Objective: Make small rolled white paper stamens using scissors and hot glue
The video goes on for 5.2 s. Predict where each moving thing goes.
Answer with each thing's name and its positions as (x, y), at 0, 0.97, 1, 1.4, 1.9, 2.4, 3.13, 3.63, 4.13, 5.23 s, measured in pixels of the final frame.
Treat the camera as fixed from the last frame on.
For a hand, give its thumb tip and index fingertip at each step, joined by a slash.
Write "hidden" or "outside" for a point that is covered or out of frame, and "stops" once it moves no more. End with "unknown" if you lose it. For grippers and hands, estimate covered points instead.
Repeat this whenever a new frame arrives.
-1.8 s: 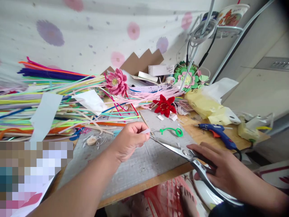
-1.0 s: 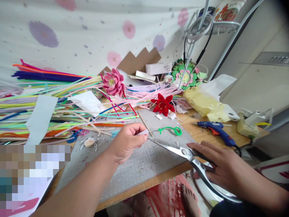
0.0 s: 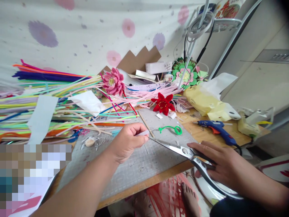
large silver scissors: (191, 155) (180, 136) stops
small white paper strip: (144, 133) (144, 129) (144, 129) (141, 125) (140, 128) (141, 130) (144, 132) (144, 135) (141, 131) (137, 126)
left hand: (149, 140)/(145, 140) (152, 131)/(146, 135) (152, 131)/(146, 135) (148, 126)/(145, 133) (154, 131)/(147, 133) (154, 135)/(149, 137) (156, 137)/(154, 138) (157, 141)/(152, 144) (153, 135)/(149, 138) (149, 130)/(143, 132)
right hand: (201, 165)/(186, 147) (161, 136)/(156, 132) (157, 136)/(153, 131) (151, 124)/(153, 127) (153, 133)/(145, 124) (153, 139)/(145, 129) (163, 140)/(156, 133) (162, 140)/(155, 135) (223, 130)/(220, 130) (189, 145)/(188, 146)

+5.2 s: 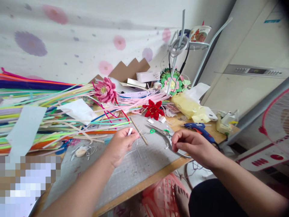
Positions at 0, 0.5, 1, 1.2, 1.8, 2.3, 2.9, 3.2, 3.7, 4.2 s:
blue hot glue gun: (199, 128) (199, 128) (199, 128) (199, 128) (199, 128) (199, 128) (199, 128) (199, 128) (200, 127) (193, 137)
small white paper strip: (130, 131) (130, 135) (130, 133) (132, 133) (132, 134) (142, 147) (146, 143) (145, 138) stops
left hand: (141, 134)/(136, 137) (140, 138)/(138, 140) (141, 136)/(139, 139) (140, 136)/(139, 139) (142, 137)/(139, 140) (150, 153)/(147, 156) (149, 147)/(143, 152) (146, 142)/(143, 148) (145, 140)/(142, 145) (145, 142)/(142, 147)

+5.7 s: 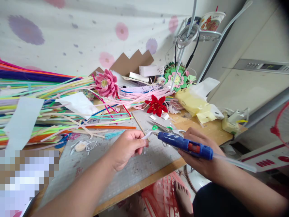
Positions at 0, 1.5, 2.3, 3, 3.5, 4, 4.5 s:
blue hot glue gun: (186, 145) (199, 127) stops
small white paper strip: (147, 136) (147, 131) (146, 129) (149, 134) (150, 137) (149, 137) (149, 141)
left hand: (149, 142)/(144, 148) (152, 138)/(148, 142) (149, 134)/(149, 143) (148, 138)/(146, 150) (149, 140)/(146, 153) (148, 140)/(145, 153) (149, 145)/(145, 156)
right hand: (181, 148)/(183, 153) (167, 141)/(163, 139) (154, 129)/(158, 132) (151, 137)/(155, 131) (152, 138)/(154, 134) (153, 138)/(153, 137) (154, 134)/(155, 140)

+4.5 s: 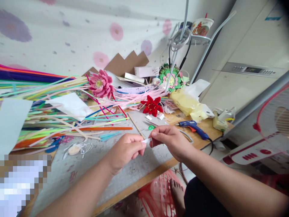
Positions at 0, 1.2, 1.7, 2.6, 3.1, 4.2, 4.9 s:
small white paper strip: (146, 141) (146, 144) (146, 144) (146, 144) (148, 145) (146, 145) (147, 147)
left hand: (146, 145)/(142, 155) (148, 147)/(143, 159) (148, 148)/(144, 159) (147, 147)/(143, 159) (148, 147)/(143, 159) (148, 148)/(145, 161) (149, 151)/(145, 164)
right hand: (150, 134)/(152, 140) (149, 141)/(150, 145) (148, 142)/(150, 147) (149, 142)/(151, 144) (152, 142)/(152, 146) (148, 144)/(149, 145) (149, 145)/(151, 147)

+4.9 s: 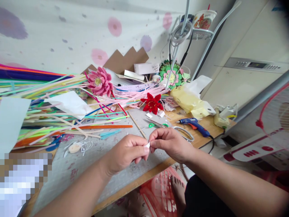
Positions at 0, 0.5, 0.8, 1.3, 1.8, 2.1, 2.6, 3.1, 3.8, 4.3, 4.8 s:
blue hot glue gun: (193, 123) (193, 123) (193, 123) (193, 123) (193, 123) (193, 123) (206, 120) (197, 129) (159, 125) (156, 125) (160, 122)
small white paper strip: (147, 145) (147, 141) (147, 141) (140, 153) (147, 134) (144, 132) (142, 131) (137, 129) (143, 135) (143, 136) (146, 137)
left hand: (149, 149)/(145, 162) (148, 140)/(145, 145) (148, 139)/(146, 145) (148, 141)/(144, 149) (147, 135)/(145, 142) (145, 131)/(143, 137) (142, 130)/(140, 137) (138, 127)/(138, 129) (144, 133)/(143, 137) (143, 135)/(144, 138) (145, 136)/(145, 140)
right hand: (148, 144)/(151, 145) (148, 139)/(151, 144) (149, 141)/(151, 143) (150, 144)/(149, 147) (174, 129)/(170, 130) (202, 123)/(204, 126) (210, 120)/(207, 122) (179, 140)/(178, 133) (149, 133)/(153, 134) (149, 133)/(150, 132) (148, 133)/(151, 127)

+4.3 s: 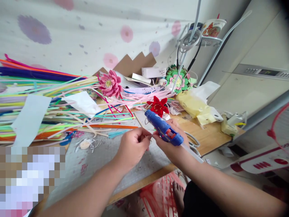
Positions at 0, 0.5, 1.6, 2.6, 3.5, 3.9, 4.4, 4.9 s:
blue hot glue gun: (164, 127) (168, 125) (173, 144) (174, 144) (175, 145) (214, 118) (202, 130) (202, 130)
small white paper strip: (150, 137) (153, 138) (144, 128) (145, 129) (146, 129) (146, 129) (151, 135) (156, 141)
left hand: (151, 136)/(151, 139) (153, 137)/(152, 141) (143, 129)/(145, 130) (144, 131)/(146, 131) (144, 130)/(147, 131) (146, 129)/(146, 132) (151, 134)/(151, 139) (155, 140)/(154, 145)
right hand: (156, 134)/(158, 134) (156, 134)/(158, 129) (173, 151)/(170, 148) (176, 151)/(175, 152) (174, 151)/(176, 152) (201, 125)/(205, 126) (208, 125)/(214, 133) (158, 142)/(158, 144)

